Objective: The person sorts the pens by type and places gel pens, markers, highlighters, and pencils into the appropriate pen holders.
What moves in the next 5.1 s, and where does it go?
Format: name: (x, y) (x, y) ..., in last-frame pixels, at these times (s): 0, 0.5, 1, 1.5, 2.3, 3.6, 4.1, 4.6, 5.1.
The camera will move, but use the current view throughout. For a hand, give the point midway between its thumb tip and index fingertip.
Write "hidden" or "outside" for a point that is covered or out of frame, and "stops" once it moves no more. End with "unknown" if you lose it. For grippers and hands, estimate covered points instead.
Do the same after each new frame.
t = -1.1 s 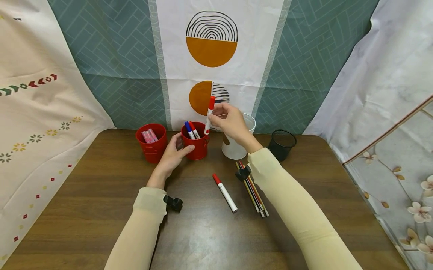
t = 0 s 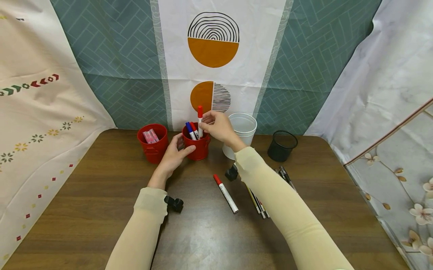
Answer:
red-capped white marker: (200, 121) (195, 131) stops
red-capped white marker: (226, 194) (226, 194) (226, 194) (226, 194) (226, 194) (226, 192) (224, 179) (221, 159) (220, 136)
right hand: (198, 122) (199, 123) (207, 125) (216, 138) (223, 172) (222, 189) (221, 176) (218, 157) (217, 135)

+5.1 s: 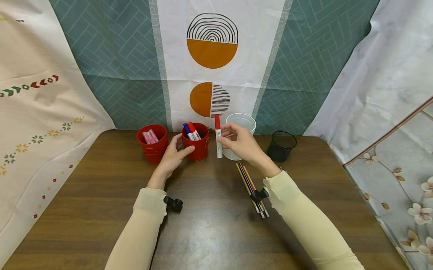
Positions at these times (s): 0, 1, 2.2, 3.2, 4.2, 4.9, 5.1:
red-capped white marker: (219, 137) (206, 114) (199, 120) (196, 131) stops
right hand: (216, 136) (204, 113) (197, 120) (198, 122) (223, 125) (249, 138) (256, 143)

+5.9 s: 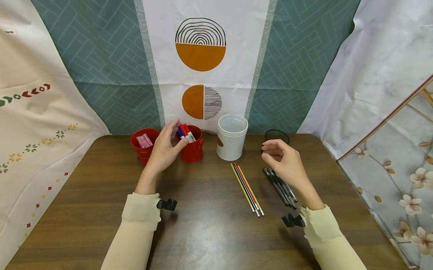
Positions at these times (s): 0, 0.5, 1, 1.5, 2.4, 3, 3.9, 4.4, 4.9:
left hand: (182, 129) (196, 131) (211, 132) (218, 134) stops
right hand: (261, 150) (260, 153) (262, 155) (262, 156) (259, 159) (257, 160) (240, 178) (239, 185) (240, 190)

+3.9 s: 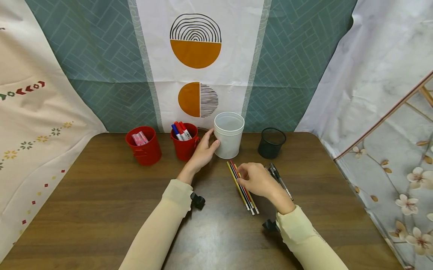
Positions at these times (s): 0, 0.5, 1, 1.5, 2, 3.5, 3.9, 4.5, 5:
yellow pencil: (238, 185) (238, 185) (236, 186) (234, 189) (238, 183) (261, 131) (261, 112) (250, 95) (242, 96)
right hand: (236, 176) (234, 183) (235, 189) (234, 190) (239, 185) (256, 135) (256, 116) (246, 99) (238, 101)

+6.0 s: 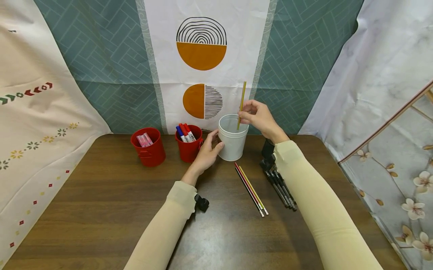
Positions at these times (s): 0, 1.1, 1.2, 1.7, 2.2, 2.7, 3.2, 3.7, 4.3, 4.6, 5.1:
yellow pencil: (242, 106) (237, 122) stops
black striped pencil: (249, 191) (249, 191) (249, 191) (249, 191) (249, 191) (249, 191) (242, 193) (239, 192) (240, 182) (238, 169) (246, 138)
right hand: (238, 111) (251, 110) (251, 115) (250, 144) (245, 171) (241, 184) (241, 187) (239, 189) (241, 176) (242, 164) (250, 135)

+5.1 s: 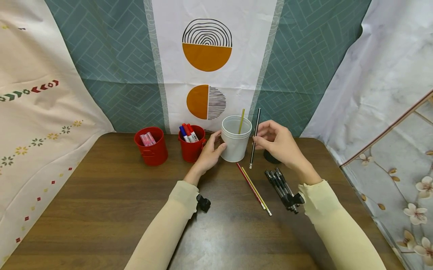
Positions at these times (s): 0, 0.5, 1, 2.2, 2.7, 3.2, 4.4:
black striped pencil: (255, 138) (262, 111) (256, 97) (242, 109) (241, 112) (240, 113) (234, 120)
right hand: (253, 136) (261, 109) (253, 95) (240, 108) (239, 113) (238, 115) (249, 132)

